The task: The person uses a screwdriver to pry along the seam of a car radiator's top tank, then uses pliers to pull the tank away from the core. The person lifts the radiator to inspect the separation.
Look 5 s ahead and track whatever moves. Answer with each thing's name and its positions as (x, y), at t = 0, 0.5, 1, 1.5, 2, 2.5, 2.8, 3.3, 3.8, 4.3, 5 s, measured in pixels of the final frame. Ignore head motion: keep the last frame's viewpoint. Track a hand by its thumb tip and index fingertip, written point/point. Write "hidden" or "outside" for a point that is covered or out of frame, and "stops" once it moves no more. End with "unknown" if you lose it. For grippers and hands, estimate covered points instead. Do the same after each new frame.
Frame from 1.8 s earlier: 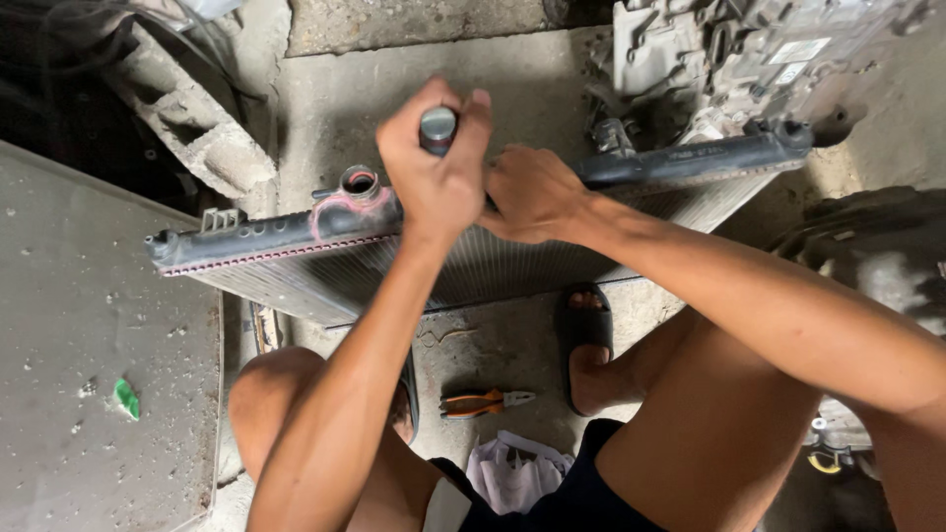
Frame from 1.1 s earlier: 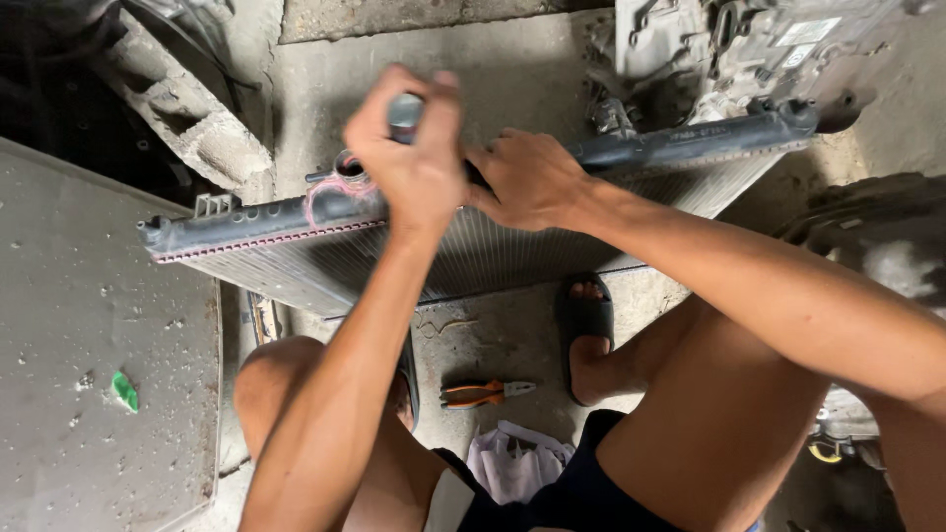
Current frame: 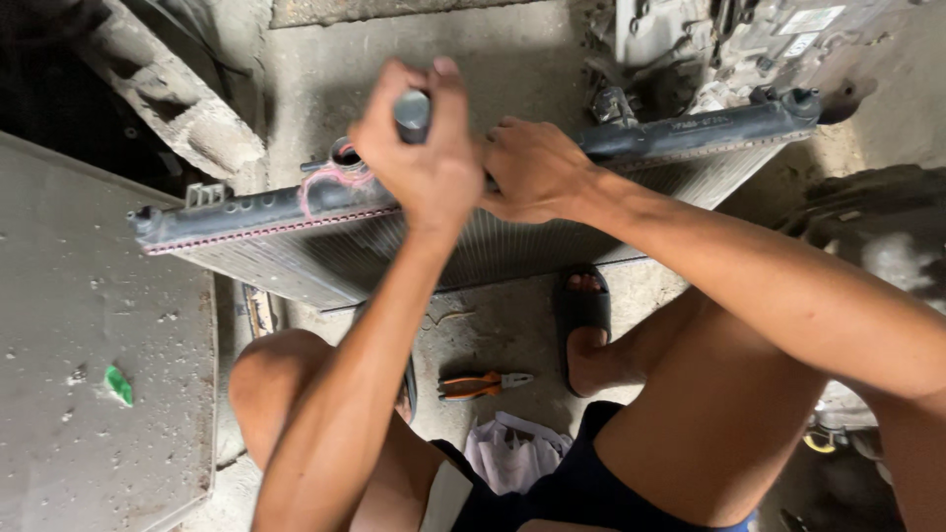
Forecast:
black and red screwdriver with metal cap: (418, 133) (398, 122) (417, 93) (451, 123) (426, 119) (462, 221) (472, 237) (378, 170) (358, 135) (360, 121) (367, 105)
left hand: (467, 59)/(457, 105) (433, 63)/(419, 109) (454, 39)/(439, 83) (433, 21)/(433, 45) (473, 61)/(452, 116) (501, 162)/(482, 201) (509, 180)/(491, 212) (418, 118)/(409, 154) (385, 79)/(375, 128) (388, 64)/(379, 110) (395, 47)/(386, 90)
right hand: (483, 191)/(500, 176) (455, 189)/(481, 153) (456, 180)/(496, 171) (462, 181)/(503, 187) (460, 221)/(489, 178) (509, 216)/(517, 205) (489, 221)/(495, 188) (451, 217)/(487, 179) (440, 217)/(478, 181) (440, 211)/(487, 186) (438, 203)/(499, 193)

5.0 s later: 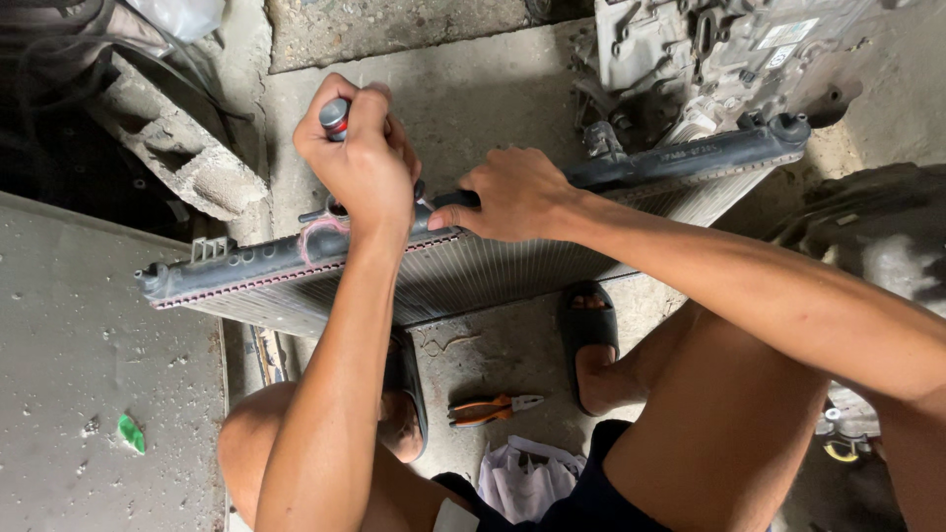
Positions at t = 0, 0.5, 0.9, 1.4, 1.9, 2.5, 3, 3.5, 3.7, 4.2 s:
black and red screwdriver with metal cap: (352, 145) (361, 135) (375, 170) (409, 177) (442, 159) (395, 177) (424, 141) (425, 117) (425, 108) (424, 84)
left hand: (375, 89)/(369, 130) (382, 78)/(381, 119) (406, 113)/(401, 162) (442, 121)/(430, 168) (479, 107)/(462, 151) (433, 124)/(423, 168) (459, 92)/(444, 138) (455, 61)/(442, 108) (454, 57)/(443, 102) (448, 37)/(435, 76)
right hand: (430, 231)/(490, 216) (434, 227)/(490, 214) (446, 239)/(485, 206) (472, 232)/(490, 203) (461, 226)/(464, 201) (451, 234)/(466, 223) (466, 213)/(480, 203) (463, 208)/(504, 200) (461, 210)/(497, 188) (454, 196)/(496, 188)

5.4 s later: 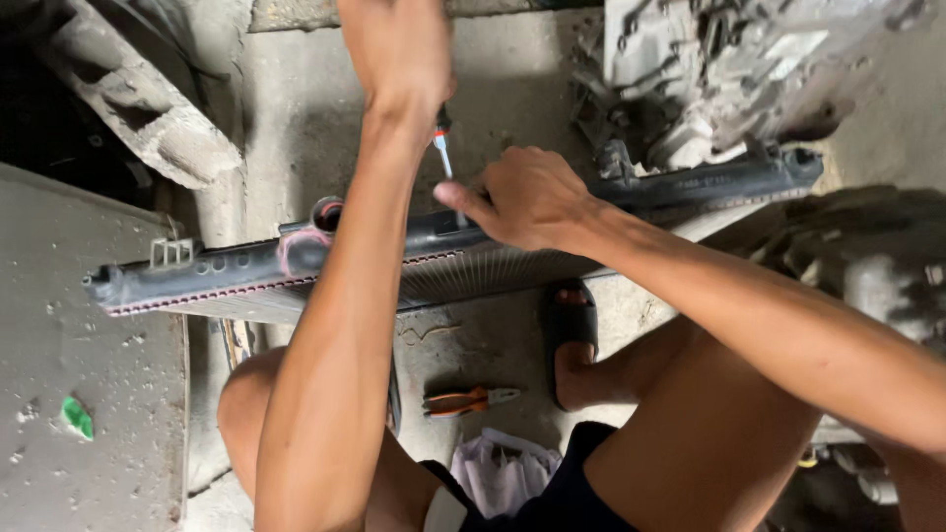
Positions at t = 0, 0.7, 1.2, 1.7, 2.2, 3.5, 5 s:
black and red screwdriver with metal cap: (433, 98) (422, 113) (444, 160) (422, 135) (435, 130) (452, 127) (445, 66)
left hand: outside/(426, 11) (462, 55)/(448, 102) (481, 99)/(469, 146) (464, 77)/(446, 124) (477, 72)/(459, 122) (496, 75)/(473, 120) (479, 35)/(465, 70)
right hand: (438, 195)/(524, 224) (452, 226)/(527, 211) (491, 213)/(508, 209) (466, 226)/(515, 207) (473, 222)/(512, 211) (480, 212)/(515, 213) (455, 207)/(495, 186)

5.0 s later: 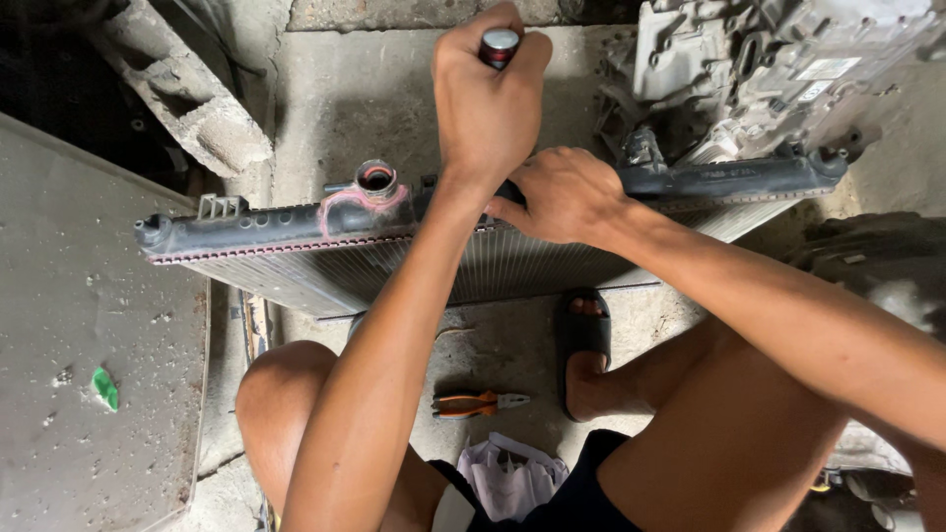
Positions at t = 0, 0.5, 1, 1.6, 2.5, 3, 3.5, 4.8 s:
black and red screwdriver with metal cap: (495, 71) (497, 82) (451, 141) (457, 224) (491, 222) (491, 141) (499, 147) (491, 188)
left hand: (530, 44)/(513, 76) (537, 45)/(516, 81) (494, 85)/(475, 134) (502, 172)/(490, 205) (537, 166)/(521, 195) (537, 83)/(514, 132) (549, 96)/(522, 141) (539, 134)/(513, 177)
right hand: (486, 209)/(524, 192) (488, 209)/(523, 192) (481, 222)/(512, 183) (495, 217)/(514, 175) (511, 191)/(509, 169) (522, 196)/(536, 194) (519, 184)/(533, 184) (527, 197)/(542, 179)

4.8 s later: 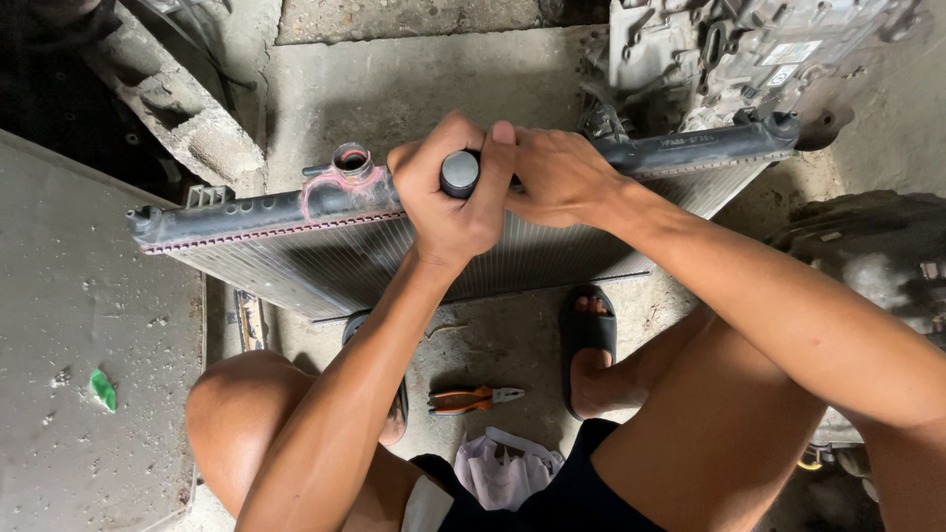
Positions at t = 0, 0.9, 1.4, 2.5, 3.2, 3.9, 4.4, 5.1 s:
black and red screwdriver with metal cap: (460, 177) (456, 191) (451, 158) (469, 154) (475, 135) (462, 193) (463, 147) (458, 90)
left hand: (501, 124)/(480, 166) (501, 135)/(482, 171) (495, 111)/(474, 151) (512, 108)/(486, 150) (521, 95)/(518, 135) (498, 140)/(480, 191) (503, 89)/(484, 141) (498, 26)/(495, 92)
right hand: (505, 191)/(520, 173) (494, 197)/(517, 174) (502, 189)/(497, 163) (511, 197)/(508, 184) (477, 209)/(523, 189) (519, 196)/(511, 172) (499, 192)/(512, 180) (462, 203)/(505, 178)

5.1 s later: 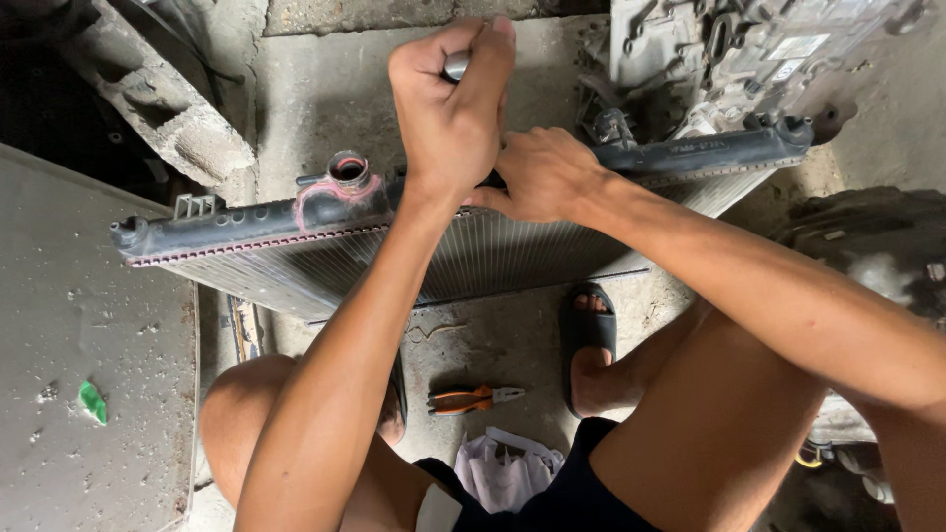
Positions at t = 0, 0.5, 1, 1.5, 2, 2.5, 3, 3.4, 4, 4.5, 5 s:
black and red screwdriver with metal cap: (460, 92) (461, 83) (463, 74) (464, 68) (463, 67) (454, 126) (446, 119) (468, 142) (469, 140) (470, 129) (465, 107)
car radiator with black top tank: (469, 225) (467, 225) (466, 225) (465, 224) (464, 225) (461, 245) (468, 244) stops
left hand: (502, 23)/(499, 93) (499, 5)/(505, 76) (502, 0)/(496, 67) outside/(502, 51) outside/(503, 44) outside/(457, 39) (478, 31)/(484, 108) (510, 74)/(495, 139) (509, 74)/(497, 141) (512, 60)/(504, 123) (500, 36)/(497, 95)
right hand: (461, 204)/(506, 177) (462, 202)/(502, 169) (465, 196)/(494, 155) (467, 193)/(504, 164) (467, 192)/(499, 161) (472, 204)/(514, 198) (463, 225)/(504, 185) (495, 217)/(521, 194) (491, 215)/(524, 199) (486, 221)/(521, 196) (474, 219)/(511, 183)

